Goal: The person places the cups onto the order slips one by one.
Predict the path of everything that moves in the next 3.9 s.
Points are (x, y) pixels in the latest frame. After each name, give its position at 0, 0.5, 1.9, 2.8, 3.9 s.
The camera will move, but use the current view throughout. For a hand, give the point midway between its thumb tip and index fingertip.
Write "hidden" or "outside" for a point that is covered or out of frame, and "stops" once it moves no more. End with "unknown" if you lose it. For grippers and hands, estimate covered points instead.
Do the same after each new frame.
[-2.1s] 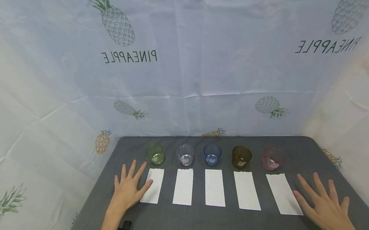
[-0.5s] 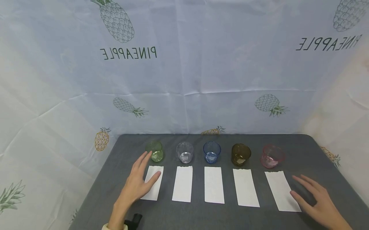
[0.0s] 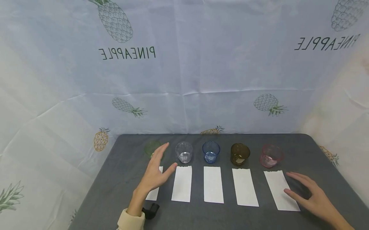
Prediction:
left hand: (172, 155) (193, 150) (248, 139) (273, 148) (274, 152)
right hand: (290, 185) (287, 183) (286, 185) (284, 186) (283, 190)

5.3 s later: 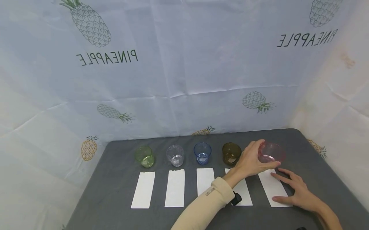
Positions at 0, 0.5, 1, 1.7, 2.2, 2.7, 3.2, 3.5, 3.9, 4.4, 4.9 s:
pink glass cup: (271, 155) (270, 160) (275, 168) (278, 176) (279, 178) stops
left hand: (274, 154) (275, 160) (280, 168) (284, 177) (284, 180) (284, 180) (284, 181) (285, 181) (280, 174) (267, 162) (252, 153)
right hand: (275, 188) (275, 187) (278, 186) (276, 186) (276, 186) (276, 186) (277, 187) (277, 187) (277, 186) (280, 184) (298, 176)

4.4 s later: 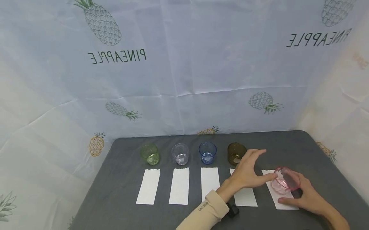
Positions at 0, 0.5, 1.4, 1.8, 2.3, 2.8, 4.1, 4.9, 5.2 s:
left hand: (274, 164) (258, 153) (242, 145) stops
right hand: (287, 186) (306, 179) (291, 182) (279, 184) (261, 186) (249, 187) (246, 189) (244, 192) (244, 192)

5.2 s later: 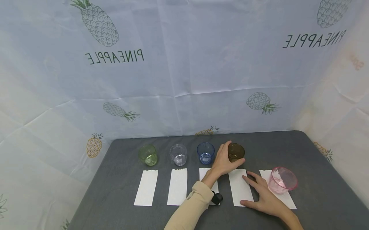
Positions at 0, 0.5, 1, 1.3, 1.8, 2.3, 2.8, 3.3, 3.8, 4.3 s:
amber glass cup: (236, 153) (235, 153) (235, 153) (235, 153) (237, 152) (238, 154) (240, 160) (241, 163) (241, 166) (241, 168)
left hand: (239, 150) (238, 151) (238, 151) (238, 151) (240, 150) (242, 152) (244, 158) (245, 163) (244, 166) (244, 168)

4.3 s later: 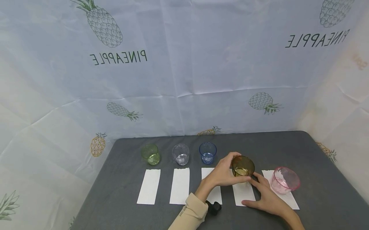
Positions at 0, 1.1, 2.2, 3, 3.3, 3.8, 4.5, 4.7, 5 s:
amber glass cup: (243, 168) (245, 177) stops
left hand: (246, 168) (248, 178) (250, 178) (249, 178) (249, 174) (236, 165) (214, 155) unknown
right hand: (246, 193) (244, 192) (245, 191) (245, 187) (249, 182) (256, 177) (253, 175) (249, 175) (243, 176)

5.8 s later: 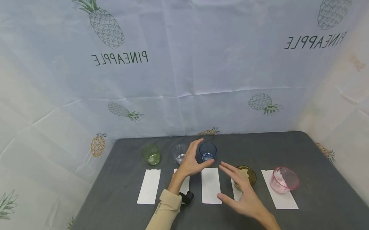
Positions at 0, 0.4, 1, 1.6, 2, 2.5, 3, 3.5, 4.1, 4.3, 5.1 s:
blue glass cup: (208, 152) (208, 152) (208, 152) (208, 152) (208, 152) (208, 152) (208, 152) (208, 151) (209, 152) (209, 152) (213, 158)
left hand: (208, 151) (209, 150) (210, 150) (210, 150) (209, 150) (209, 150) (209, 150) (209, 150) (210, 149) (211, 150) (215, 157)
right hand: (220, 183) (211, 185) (210, 188) (212, 188) (212, 190) (213, 192) unknown

